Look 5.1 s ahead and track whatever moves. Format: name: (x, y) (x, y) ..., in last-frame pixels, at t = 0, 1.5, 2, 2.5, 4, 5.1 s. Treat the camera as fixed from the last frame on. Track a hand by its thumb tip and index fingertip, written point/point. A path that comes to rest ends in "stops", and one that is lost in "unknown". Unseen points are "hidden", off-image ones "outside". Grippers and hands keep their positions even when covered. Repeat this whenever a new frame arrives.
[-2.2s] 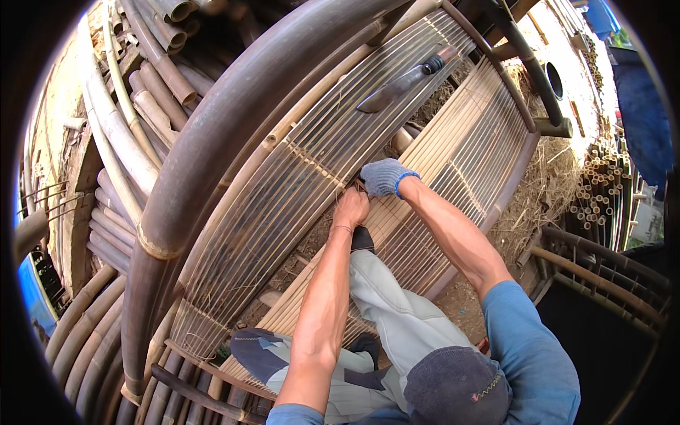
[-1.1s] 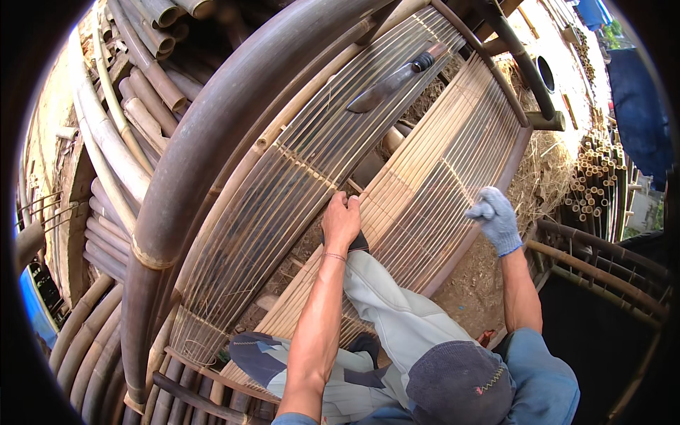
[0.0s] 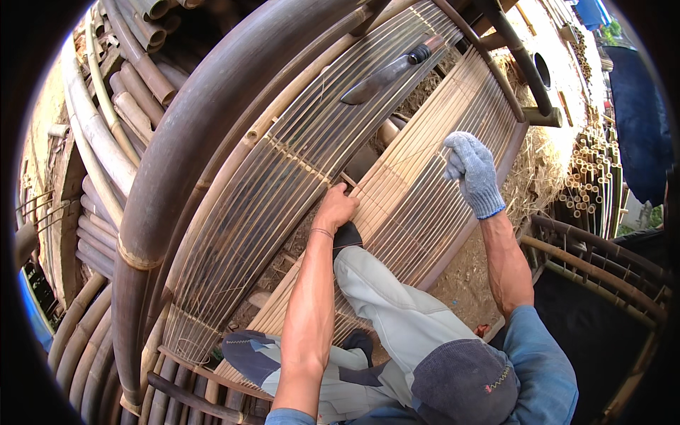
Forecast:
left hand: (356, 202)/(352, 196) (142, 177)/(125, 165) (141, 186)/(124, 175) (381, 107)/(382, 80) (427, 87)/(425, 91) (430, 91)/(422, 97)
right hand: (457, 140)/(449, 150) (450, 230)/(446, 232) (507, 158)/(511, 149) (457, 90)/(458, 92) (487, 59)/(485, 51) (497, 88)/(498, 74)

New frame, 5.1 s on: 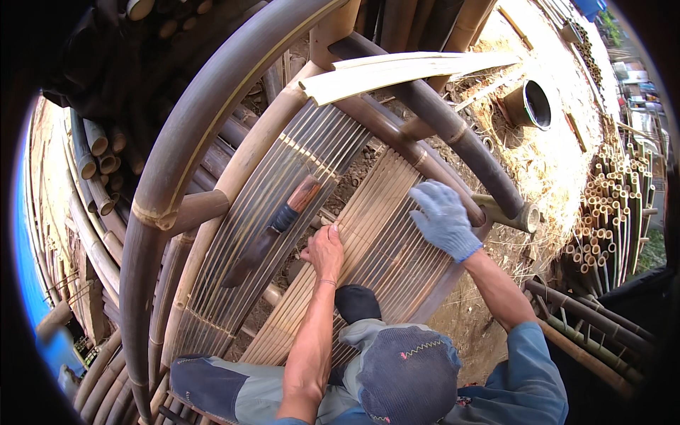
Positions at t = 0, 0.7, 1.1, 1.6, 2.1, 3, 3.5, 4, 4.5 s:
large knife with wooden handle: (271, 232) (271, 232) (271, 232) (271, 232) (271, 232) (243, 194) (247, 189) stops
thin binding string: (356, 227) (347, 207) (354, 226) (352, 203) (369, 230) (358, 226) hidden hidden hidden
left hand: (333, 226)/(331, 228) (337, 229)/(326, 225) (341, 227)/(339, 227) (340, 225)/(341, 229) (342, 227)/(341, 225) (265, 165)/(260, 143) (271, 290)/(269, 285) (281, 290)/(273, 286) (293, 293)/(286, 296)
right hand: (421, 210)/(421, 190) (357, 185)/(366, 185) (362, 235)/(367, 223) (375, 177)/(371, 181) (397, 233)/(405, 236) (473, 295)/(484, 286) (353, 174)/(345, 159) (372, 156)/(359, 146) (367, 163)/(370, 161)

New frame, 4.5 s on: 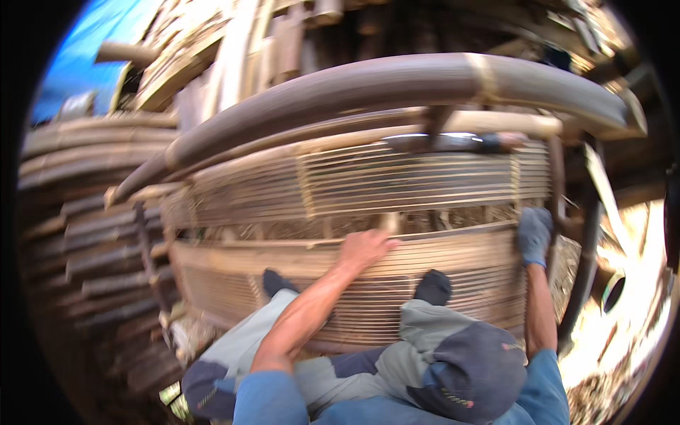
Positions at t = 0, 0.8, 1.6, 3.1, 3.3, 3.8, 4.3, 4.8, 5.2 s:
long thin bamboo slat: (335, 241) (383, 230) (391, 232) (375, 235) stops
thin binding string: hidden (493, 239) (488, 236) (483, 205) (479, 209) (498, 236) (509, 264) (528, 264) (494, 219)
left hand: (397, 242)/(383, 238) (458, 232)/(456, 219) (468, 228)/(469, 219) (467, 215)/(457, 219) (471, 215)/(461, 219) (489, 229)/(485, 234) (480, 215)/(476, 209) (474, 224)/(464, 227) (472, 226)/(463, 229)
right hand: (526, 215)/(527, 215) (489, 250)/(497, 252) (491, 248)/(497, 250) (490, 215)/(489, 217) (482, 217)/(482, 218) (500, 248)/(500, 239) (589, 402)/(589, 401) (600, 364)/(606, 359) (507, 215)/(507, 219)

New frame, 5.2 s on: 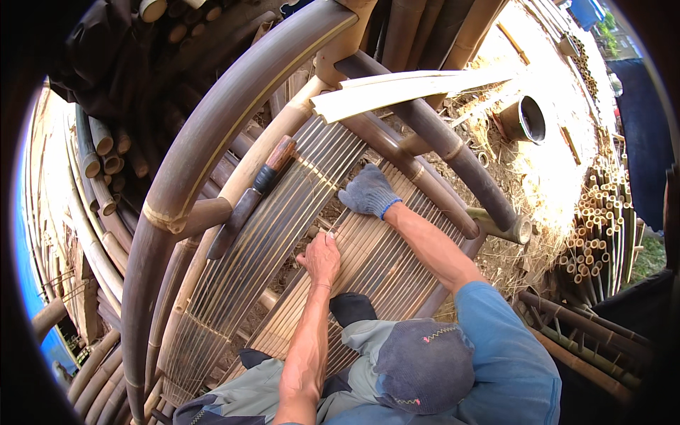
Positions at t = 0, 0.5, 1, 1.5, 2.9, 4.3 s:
thin binding string: hidden hidden hidden hidden (282, 327) (258, 308)
thin binding string: (339, 212) (342, 224) (344, 227) (344, 210) hidden hidden
left hand: (329, 234)/(327, 241) (332, 234)/(322, 229) (334, 232)/(334, 236) (333, 233)/(333, 237) (271, 344)/(273, 340) (249, 322)/(254, 320)
right hand: (346, 197)/(354, 196) (344, 212)/(347, 200) (352, 234)/(361, 232) (374, 186)/(381, 200) (462, 292)/(466, 287) (258, 312)/(262, 306)

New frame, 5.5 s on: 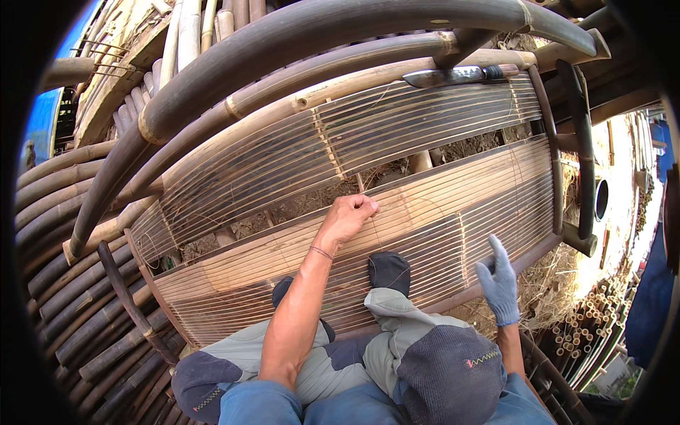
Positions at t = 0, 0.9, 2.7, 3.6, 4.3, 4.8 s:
thin binding string: (399, 207) (405, 210) (386, 211) hidden hidden hidden
thin binding string: hidden hidden hidden (313, 241) (420, 265) (294, 256)
left hand: (376, 204)/(376, 210) (353, 188)/(349, 192) (337, 205)/(343, 194) (320, 257)/(319, 251) (384, 300)/(378, 292) (295, 278)/(290, 261)
right hand: (476, 264)/(485, 240) (444, 253)/(456, 234) (423, 215)/(429, 232) (326, 254)/(329, 235) (537, 279)/(548, 273) (320, 221)/(333, 221)

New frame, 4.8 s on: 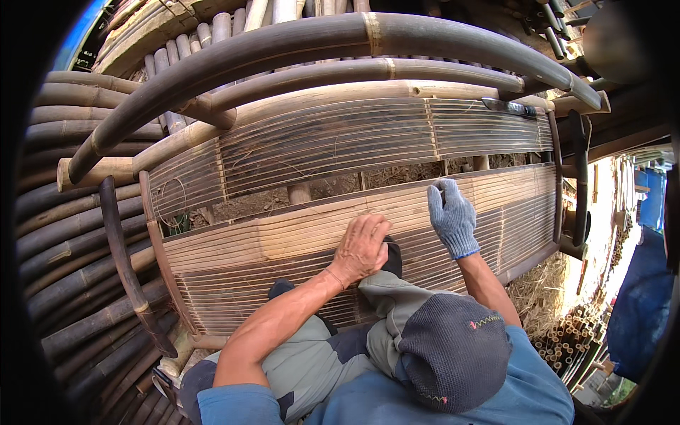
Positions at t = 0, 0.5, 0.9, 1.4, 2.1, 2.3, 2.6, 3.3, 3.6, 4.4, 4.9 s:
thin binding string: (391, 220) (343, 224) (332, 161) (372, 208) (367, 222) (344, 223) (363, 226) (367, 233) (369, 232) (418, 206) (410, 228)
left hand: (383, 244)/(388, 223) (361, 272)/(363, 267) (355, 197)/(358, 183) (424, 294)/(425, 289) (352, 209)/(338, 203) (354, 213)/(339, 206) (352, 208)/(342, 196) (371, 212)/(373, 199) (374, 200)/(373, 199) (426, 232)/(428, 227) (398, 195)/(395, 184)
right hand: (427, 188)/(435, 191) (491, 271)/(495, 258) (406, 211)/(418, 186) (386, 227)/(378, 228) (393, 237)/(397, 241) (355, 255)/(346, 242) (388, 254)/(387, 257) (368, 257)/(370, 257) (368, 253)/(368, 254) (417, 200)/(417, 199) (461, 240)/(455, 238)

